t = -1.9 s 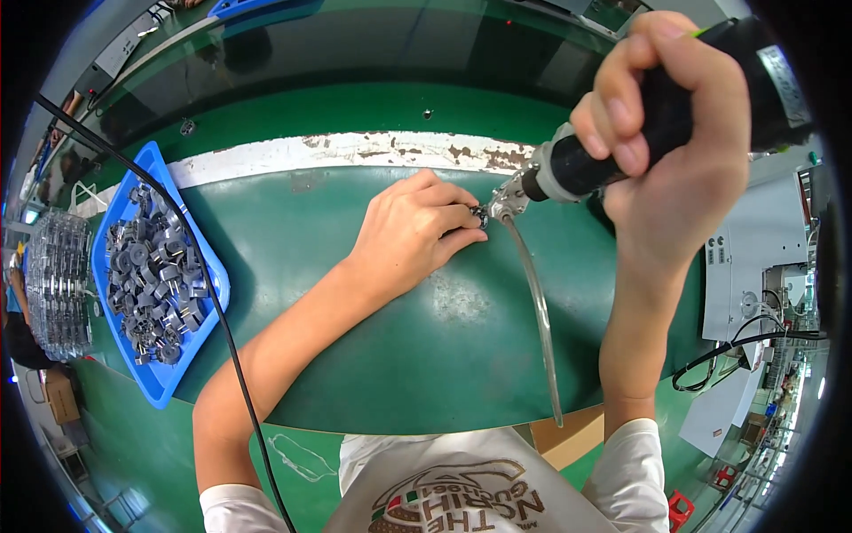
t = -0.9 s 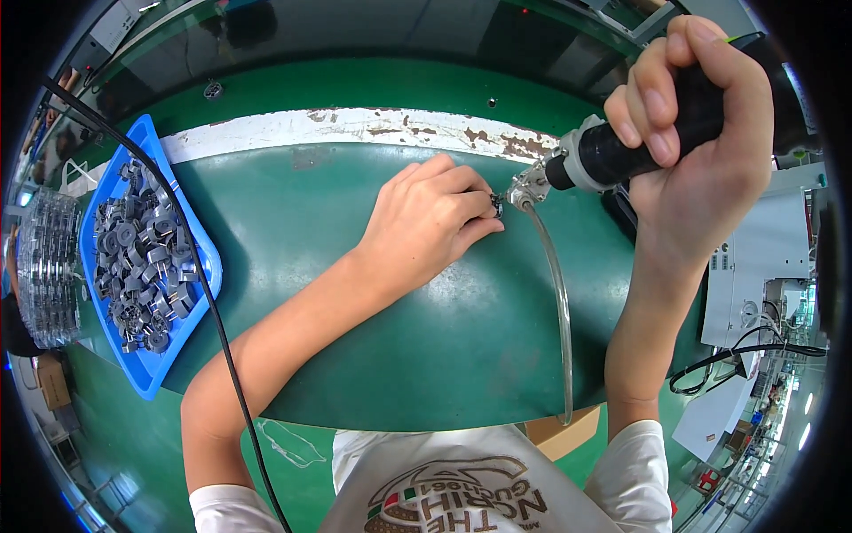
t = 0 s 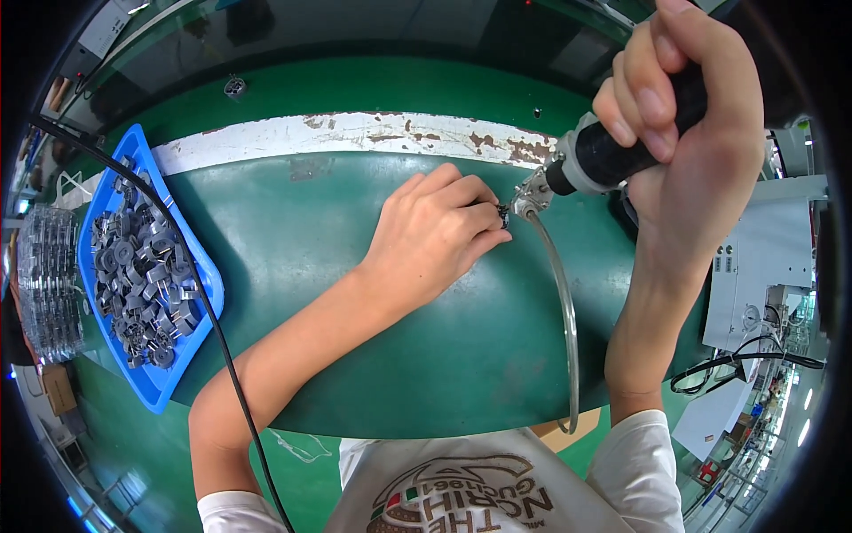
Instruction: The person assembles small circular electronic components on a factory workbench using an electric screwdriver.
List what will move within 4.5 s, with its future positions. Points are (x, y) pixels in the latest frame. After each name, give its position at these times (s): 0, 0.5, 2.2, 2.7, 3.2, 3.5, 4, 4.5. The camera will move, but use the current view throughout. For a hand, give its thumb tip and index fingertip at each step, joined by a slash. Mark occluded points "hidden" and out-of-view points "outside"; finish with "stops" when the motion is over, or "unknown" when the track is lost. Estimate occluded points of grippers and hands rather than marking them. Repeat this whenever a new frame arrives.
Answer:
black electric screwdriver with clear feed tube: (639, 133) (739, 207) hidden hidden hidden (764, 184) (754, 177) (701, 176)
small round gray plug component: (502, 215) (496, 220) (489, 219) (489, 217) (213, 235) hidden hidden hidden
small round gray plug component: (236, 88) (236, 88) (236, 88) (236, 88) (236, 88) (236, 88) (436, 75) (476, 228)
left hand: (492, 239)/(488, 224) (466, 244)/(483, 219) (478, 243)/(469, 222) (477, 239)/(466, 224) (230, 240)/(218, 208) (207, 209)/(198, 176) (427, 89)/(416, 38) (459, 238)/(461, 223)

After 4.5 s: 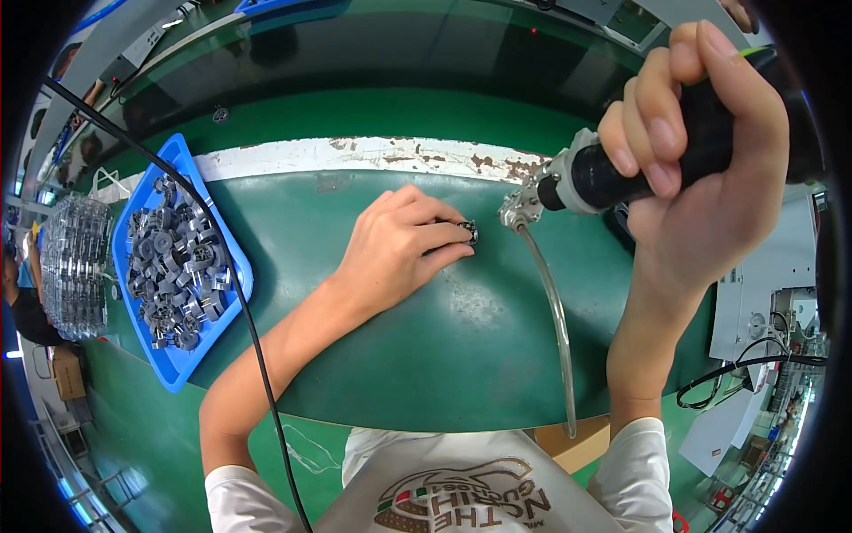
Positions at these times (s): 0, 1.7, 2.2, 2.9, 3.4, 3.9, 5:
black electric screwdriver with clear feed tube: (636, 163) (568, 171) (579, 169) (568, 159) (560, 151) (542, 162) (628, 163)
left hand: (461, 249)/(462, 235) (465, 252)/(461, 239) (464, 251)/(461, 239) (465, 252)/(461, 239) (468, 253)/(464, 241) (466, 255)/(458, 241) (473, 250)/(473, 212)
right hand: (732, 48)/(681, 59) (659, 38)/(619, 56) (677, 65)/(641, 72) unknown

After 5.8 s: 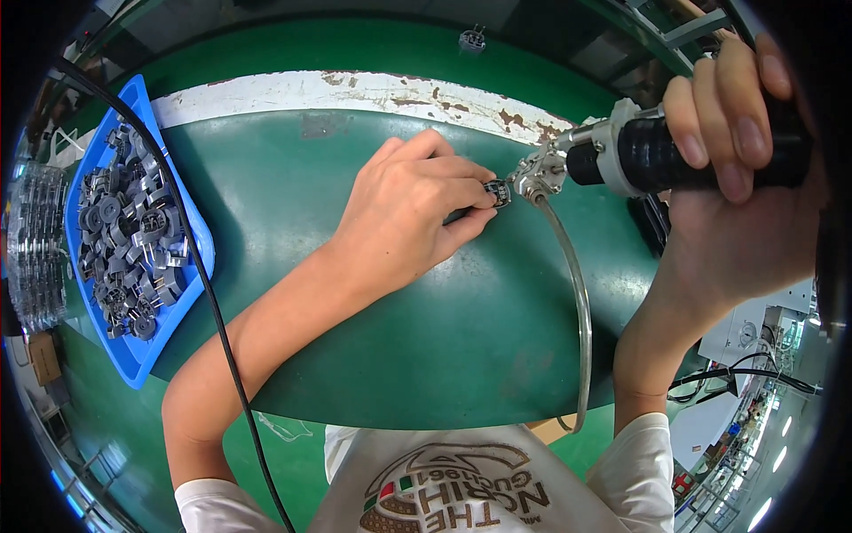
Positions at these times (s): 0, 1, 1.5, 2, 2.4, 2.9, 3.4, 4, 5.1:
black electric screwdriver with clear feed tube: (668, 152) (653, 130) (741, 159) (795, 214) (795, 199) (793, 185) (727, 139) (664, 120) (632, 88)
small round gray plug component: (473, 41) (473, 41) (473, 41) (473, 41) (473, 41) (646, 102) (513, 174) (493, 171) (472, 165)
left hand: (473, 215)/(480, 201) (480, 221)/(492, 203) (474, 214)/(487, 198) (136, 218)/(131, 154) (508, 98)/(513, 59) (555, 102)/(561, 55) (455, 192)/(473, 176) (462, 194)/(475, 180) (463, 195)/(475, 182)

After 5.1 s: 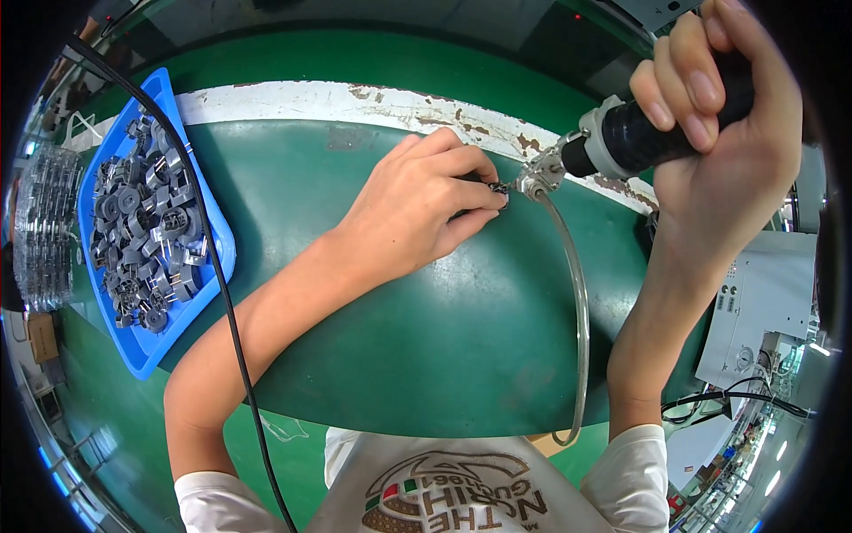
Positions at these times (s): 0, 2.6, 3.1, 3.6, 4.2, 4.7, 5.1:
black electric screwdriver with clear feed tube: (648, 129) hidden hidden (793, 220) (790, 200) (794, 202) (784, 198)
left hand: (479, 214)/(492, 202) (484, 222)/(479, 196) (484, 217)/(479, 197) (221, 214)/(210, 183) (146, 74)/(142, 66) (181, 65)/(175, 54) (206, 41)/(198, 30)

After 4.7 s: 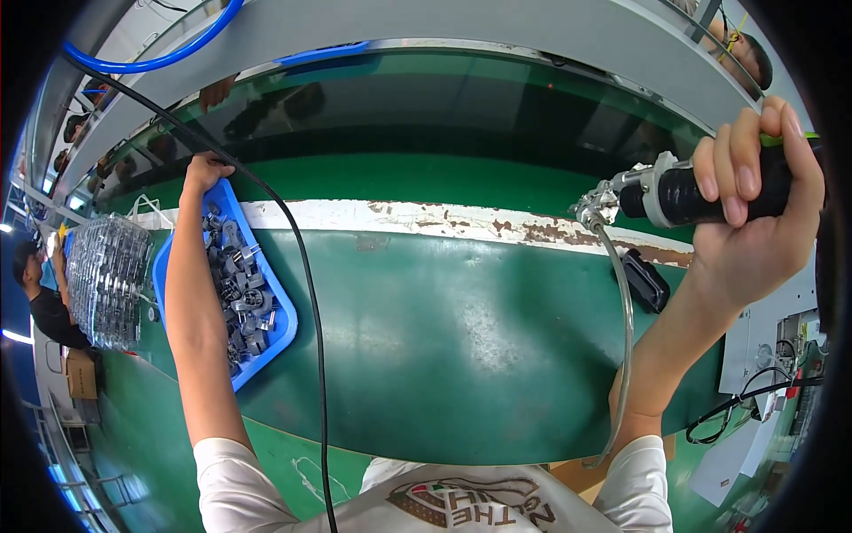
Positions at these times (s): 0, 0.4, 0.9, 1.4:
black electric screwdriver with clear feed tube: (692, 191) (678, 195) (655, 230) (591, 240)
small round gray plug component: hidden hidden (427, 265) (493, 294)
left hand: (232, 170)/(225, 159) (253, 155)/(244, 144) (423, 279)/(417, 255) (482, 310)/(482, 288)
right hand: (777, 130)/(745, 118) (775, 123)/(744, 116) (779, 134)/(739, 132) (670, 90)/(631, 118)

